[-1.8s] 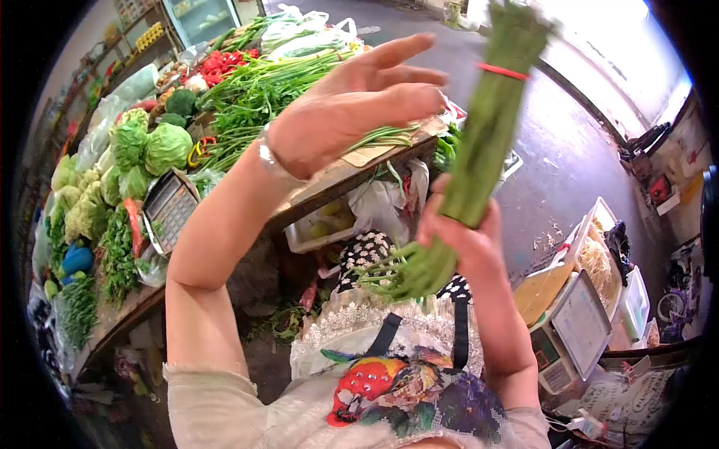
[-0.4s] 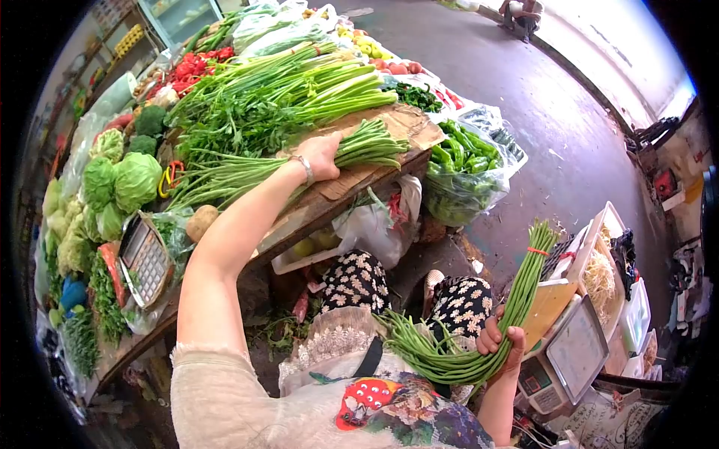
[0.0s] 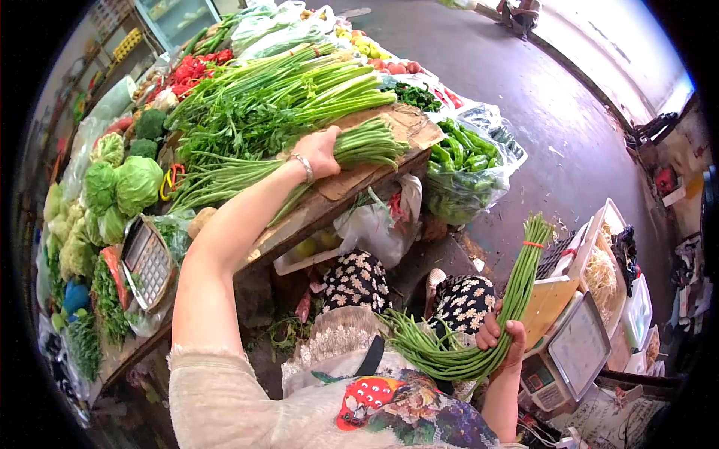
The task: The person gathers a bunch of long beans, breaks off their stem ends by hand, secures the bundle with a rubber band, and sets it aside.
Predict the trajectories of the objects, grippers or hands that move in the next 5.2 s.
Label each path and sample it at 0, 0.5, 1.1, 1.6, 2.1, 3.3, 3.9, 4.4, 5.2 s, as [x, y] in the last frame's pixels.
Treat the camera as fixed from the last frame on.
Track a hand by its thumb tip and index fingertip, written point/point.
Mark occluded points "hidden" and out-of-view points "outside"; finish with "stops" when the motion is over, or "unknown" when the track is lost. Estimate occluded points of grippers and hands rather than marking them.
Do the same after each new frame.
long bean bundle with red rubber band: [494, 354] [512, 264] [315, 120] [302, 138] stops
loose bunch of long beans: [292, 165] [214, 117] [133, 179] [193, 152] [51, 121] [412, 325] [393, 325] [353, 312] [355, 334]
left hand: [334, 163]/[335, 136] [229, 93]/[221, 64] [112, 164]/[114, 149] [202, 162]/[186, 128] unknown
right hand: [512, 320]/[499, 306] [546, 214]/[526, 197] [323, 115]/[320, 127] [195, 182]/[218, 119] unknown

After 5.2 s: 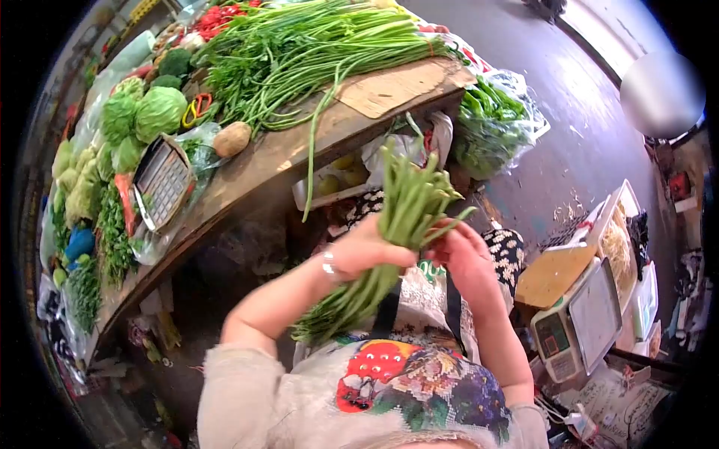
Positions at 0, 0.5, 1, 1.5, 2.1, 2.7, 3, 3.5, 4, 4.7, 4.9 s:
loose bunch of long beans: [391, 253] [401, 253] [402, 255] [403, 258] [394, 252] [397, 252] [375, 244] [384, 243] [379, 243] [384, 248] [393, 254]
left hand: [415, 262]/[427, 222] [424, 255]/[431, 216] [426, 253]/[428, 233] [423, 257]/[427, 234] [412, 247]/[415, 222] [415, 248]/[419, 227] [391, 226]/[397, 209] [404, 234]/[410, 207] [400, 226]/[407, 201] [397, 239]/[402, 217] [404, 249]/[413, 226]
right hand: [449, 230]/[432, 222] [469, 216]/[454, 209] [508, 211]/[491, 207] [471, 207]/[467, 209] [465, 206]/[456, 216] [452, 190]/[447, 191] [465, 191]/[458, 198] [405, 202]/[408, 188] [423, 197]/[417, 198] [441, 196]/[440, 198] [437, 198]/[433, 198]

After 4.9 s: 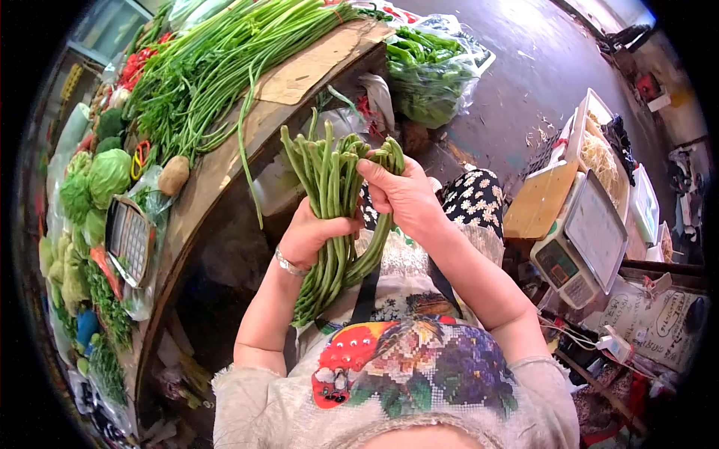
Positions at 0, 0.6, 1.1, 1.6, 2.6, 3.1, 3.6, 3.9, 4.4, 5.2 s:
left hand: [353, 225]/[357, 197] [348, 216]/[350, 188] [349, 216]/[354, 188] [352, 214]/[356, 190] [351, 209]/[349, 196] [356, 221]/[359, 194] [356, 217]/[356, 188] [347, 215]/[344, 189] [349, 217]/[349, 194] [359, 218]/[357, 188]
right hand: [365, 161]/[365, 163] [383, 154]/[374, 158] [373, 165]/[370, 163] [371, 164]/[367, 157] [388, 162]/[380, 170] [361, 181]/[366, 172] [364, 184]/[367, 173] [372, 171]/[372, 166] [380, 168]/[379, 167] [382, 170]/[378, 166]

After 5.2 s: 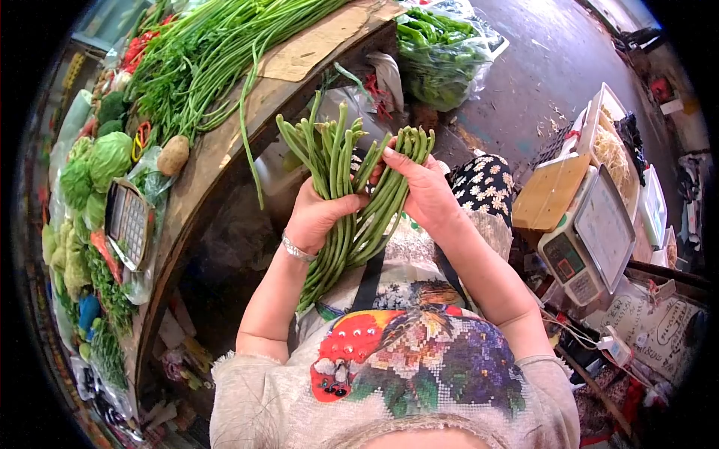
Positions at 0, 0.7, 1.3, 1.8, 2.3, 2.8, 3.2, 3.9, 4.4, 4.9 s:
left hand: [364, 201]/[362, 168] [350, 186]/[340, 158] [360, 185]/[352, 162] [355, 187]/[352, 167] [351, 186]/[349, 172] [361, 203]/[362, 180] [344, 188]/[342, 175] [342, 182]/[337, 173] [339, 181]/[335, 166] [365, 203]/[366, 180]
right hand: [390, 150]/[385, 146] [374, 154]/[367, 147] [390, 142]/[383, 133] [386, 144]/[383, 147] [400, 137]/[389, 141] [363, 164]/[367, 159] [379, 154]/[376, 149] [376, 159]/[373, 150] [381, 151]/[378, 150] [361, 169]/[364, 153]

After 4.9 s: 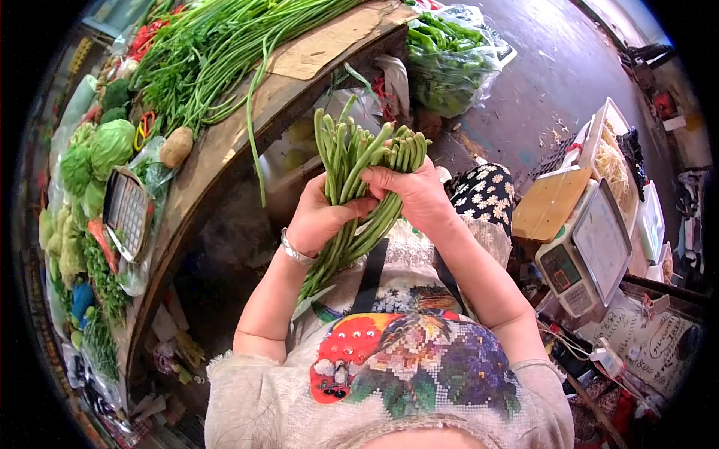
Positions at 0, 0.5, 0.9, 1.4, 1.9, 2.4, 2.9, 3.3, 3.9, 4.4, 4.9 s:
loose bunch of long beans: [359, 222] [359, 218] [360, 221] [353, 222] [343, 234] [362, 229] [370, 226] [373, 226] [380, 223] stops
left hand: [370, 206]/[371, 183] [353, 188]/[361, 173] [362, 199]/[364, 174] [335, 184]/[336, 180] [333, 190]/[339, 179] [365, 194]/[369, 176] [356, 199]/[355, 182] [361, 207]/[363, 190] [369, 213]/[371, 201] [370, 221]/[372, 199] [370, 209]/[372, 195]
right hand: [368, 172]/[372, 157] [379, 163]/[380, 155] [379, 176]/[375, 159] [393, 166]/[394, 161] [367, 186]/[367, 174] [386, 184]/[379, 172] [391, 180]/[392, 167] [385, 177]/[387, 165] [391, 176]/[392, 162] [385, 184]/[381, 166] [387, 183]/[386, 164]

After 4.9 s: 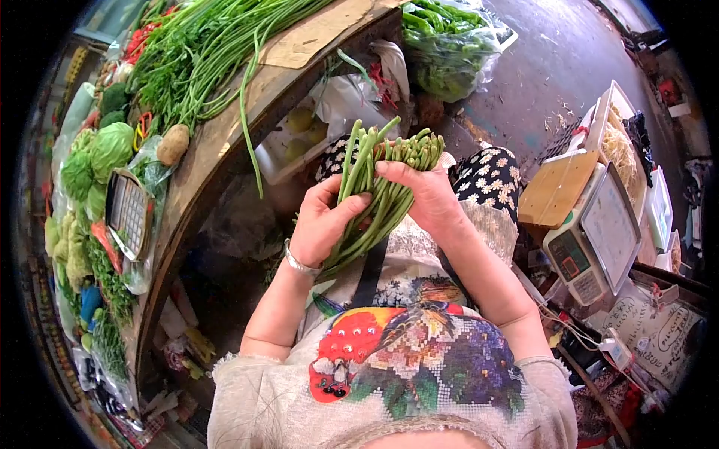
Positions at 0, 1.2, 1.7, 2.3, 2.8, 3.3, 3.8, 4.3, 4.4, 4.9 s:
left hand: [365, 196]/[368, 182] [338, 186]/[345, 182] [353, 201]/[361, 195] [358, 179]/[356, 168] [349, 188]/[353, 182] [357, 201]/[362, 188] [354, 187]/[357, 179] [358, 177]/[360, 170] [367, 180]/[366, 172] [370, 189]/[369, 183]
right hand: [382, 168]/[381, 148] [390, 166]/[382, 145] [390, 164]/[383, 145] [380, 173]/[374, 154] [394, 159]/[384, 148] [395, 166]/[387, 149] [397, 158]/[395, 143] [388, 167]/[383, 149] [392, 167]/[389, 150] [384, 177]/[387, 153]

